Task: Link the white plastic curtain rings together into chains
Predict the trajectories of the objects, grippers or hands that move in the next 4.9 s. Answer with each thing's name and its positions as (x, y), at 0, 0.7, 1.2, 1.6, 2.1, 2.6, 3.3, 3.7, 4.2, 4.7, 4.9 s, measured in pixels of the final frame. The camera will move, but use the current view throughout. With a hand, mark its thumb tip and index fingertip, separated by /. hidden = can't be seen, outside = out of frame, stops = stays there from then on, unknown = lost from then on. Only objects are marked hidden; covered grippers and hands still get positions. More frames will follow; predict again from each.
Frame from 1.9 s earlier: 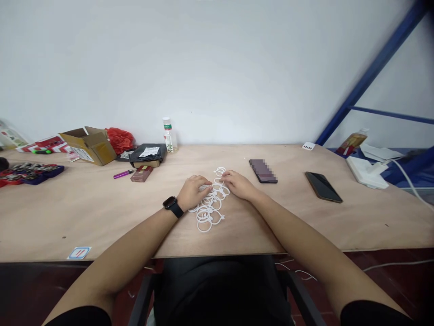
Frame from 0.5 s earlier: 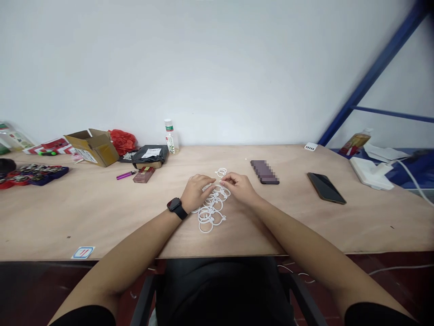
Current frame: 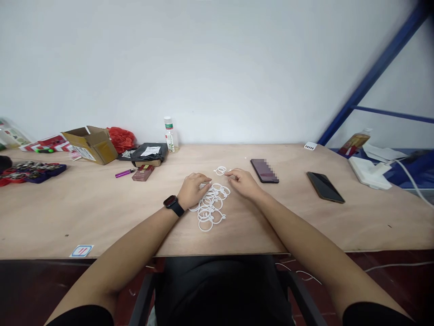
white plastic curtain ring: hidden (219, 185) (217, 185) (218, 181) (223, 173) (223, 173) (223, 173) hidden hidden hidden hidden
white plastic curtain ring: hidden hidden hidden hidden hidden (218, 183) (216, 185) (226, 178) hidden hidden hidden
white plastic curtain ring: hidden hidden hidden hidden hidden hidden hidden hidden (205, 181) (213, 179) (214, 178)
left hand: (211, 184)/(212, 181) (218, 191)/(218, 187) (216, 186)/(216, 186) (214, 183)/(214, 182) (210, 183)/(211, 182) (213, 188)/(215, 183) (216, 187)/(215, 188) (208, 181)/(209, 179) (202, 185)/(205, 185) (210, 182)/(213, 178) (212, 182)/(211, 179)
right hand: (231, 180)/(223, 176) (220, 188)/(219, 189) (217, 185)/(216, 185) (222, 179)/(219, 180) (227, 185)/(219, 185) (224, 185)/(220, 187) (218, 185)/(215, 186) (225, 177)/(221, 176) (222, 182)/(217, 180) (219, 185)/(214, 183) (218, 186)/(215, 184)

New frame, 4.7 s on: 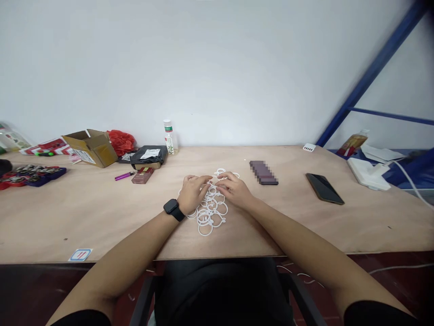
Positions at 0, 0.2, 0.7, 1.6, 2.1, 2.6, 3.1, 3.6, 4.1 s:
white plastic curtain ring: hidden hidden hidden hidden (213, 191) (215, 185) (216, 190) (217, 188) (227, 176)
left hand: (209, 184)/(213, 179) (212, 184)/(211, 181) (217, 189)/(214, 191) (213, 184)/(213, 181) (212, 190)/(212, 190) (214, 189)/(215, 182) (215, 186)/(215, 185) (216, 187)/(215, 188) (211, 186)/(212, 184)
right hand: (218, 186)/(214, 185) (217, 188)/(214, 186) (217, 187)/(214, 189) (219, 186)/(214, 179) (214, 191)/(217, 192) (218, 187)/(218, 189) (218, 185)/(214, 186) (217, 184)/(216, 187) (226, 178)/(222, 173)

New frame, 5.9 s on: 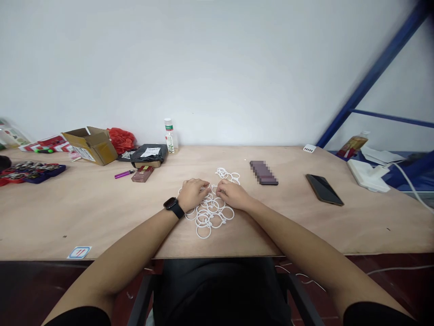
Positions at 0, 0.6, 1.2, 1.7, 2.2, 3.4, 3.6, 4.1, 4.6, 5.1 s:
white plastic curtain ring: (212, 189) (214, 186) (215, 189) (216, 183) (233, 177) hidden hidden hidden hidden hidden
white plastic curtain ring: hidden hidden hidden hidden (205, 184) (214, 188) (215, 188) (216, 186) hidden hidden
white plastic curtain ring: hidden hidden hidden hidden hidden hidden hidden hidden (220, 201) (215, 189)
right hand: (218, 192)/(217, 194) (216, 189)/(213, 185) (218, 187)/(211, 187) (219, 183)/(214, 180) (231, 180)/(229, 179) (217, 187)/(214, 187) (218, 187)/(214, 187) (219, 186)/(215, 184) (230, 199)/(222, 198) (222, 188)/(218, 187)

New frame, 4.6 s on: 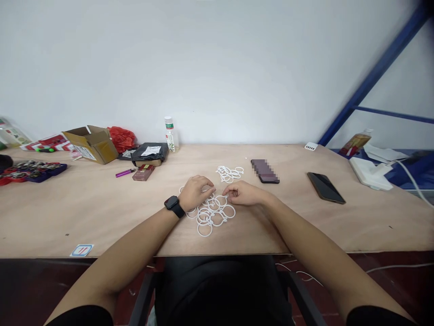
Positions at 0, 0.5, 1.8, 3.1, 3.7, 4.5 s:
white plastic curtain ring: (221, 199) (216, 187) (227, 176) hidden hidden hidden
white plastic curtain ring: hidden hidden hidden (216, 184) (218, 192) (230, 177)
left hand: (215, 189)/(214, 188) (215, 184)/(219, 184) (206, 182)/(207, 183) (213, 186)/(216, 180) (217, 189)/(216, 195) (204, 193)/(206, 191)
right hand: (231, 197)/(223, 196) (223, 186)/(219, 186) (228, 177)/(225, 173) (217, 185)/(215, 183) (217, 188)/(219, 190) (228, 178)/(224, 173)

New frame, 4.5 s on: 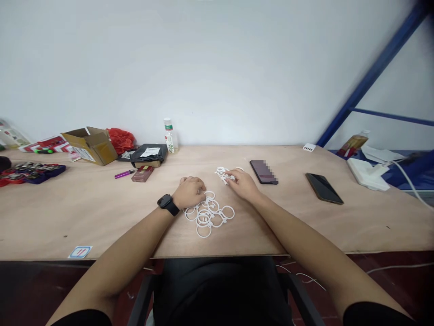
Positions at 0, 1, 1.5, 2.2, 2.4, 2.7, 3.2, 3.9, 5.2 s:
white plastic curtain ring: (209, 195) (215, 188) (216, 191) (229, 176) hidden hidden hidden hidden hidden
white plastic curtain ring: hidden hidden hidden (194, 190) (194, 188) (200, 192) (205, 194) (210, 194) (214, 184)
left hand: (203, 194)/(205, 191) (215, 188)/(215, 187) (215, 188)/(215, 190) (193, 183)/(196, 182) (193, 186)/(191, 186) (195, 188)/(196, 188) (203, 191)/(205, 191) (212, 188)/(212, 191) (215, 182)/(214, 185)
right hand: (227, 179)/(223, 173) (216, 186)/(212, 186) (217, 187)/(215, 189) (228, 177)/(225, 172) (225, 180)/(222, 176) (221, 184)/(219, 181) (217, 191)/(212, 187) (216, 187)/(212, 189) (214, 184)/(214, 181)

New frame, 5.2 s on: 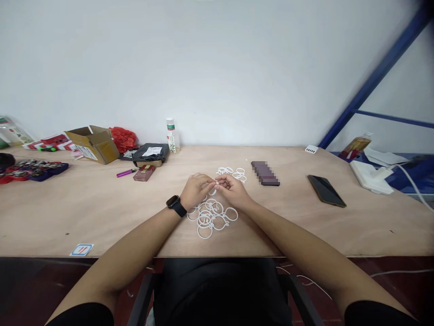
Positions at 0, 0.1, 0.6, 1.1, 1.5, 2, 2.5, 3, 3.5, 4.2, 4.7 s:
white plastic curtain ring: (216, 185) (216, 185) (225, 178) hidden hidden hidden hidden hidden hidden hidden hidden
white plastic curtain ring: hidden hidden (205, 194) (212, 192) (214, 190) (217, 183) hidden hidden hidden hidden hidden
white plastic curtain ring: hidden hidden hidden hidden hidden hidden (221, 208) (220, 205) (220, 195) (218, 194) (218, 191)
left hand: (216, 183)/(216, 186) (215, 183)/(215, 184) (203, 191)/(205, 192) (213, 188)/(215, 188) (215, 190)/(216, 189) (213, 186)/(215, 183) (209, 196)/(209, 198) (212, 192)/(213, 193) (215, 190)/(216, 192) (217, 193)/(215, 195) (217, 190)/(216, 190)
right hand: (216, 185)/(215, 182) (216, 186)/(215, 181) (224, 183)/(219, 177) (217, 189)/(213, 187) (217, 189)/(215, 188) (223, 182)/(220, 183) (222, 187)/(219, 185) (220, 202)/(216, 203) (223, 189)/(217, 189) (217, 190)/(216, 192) (219, 186)/(217, 188)

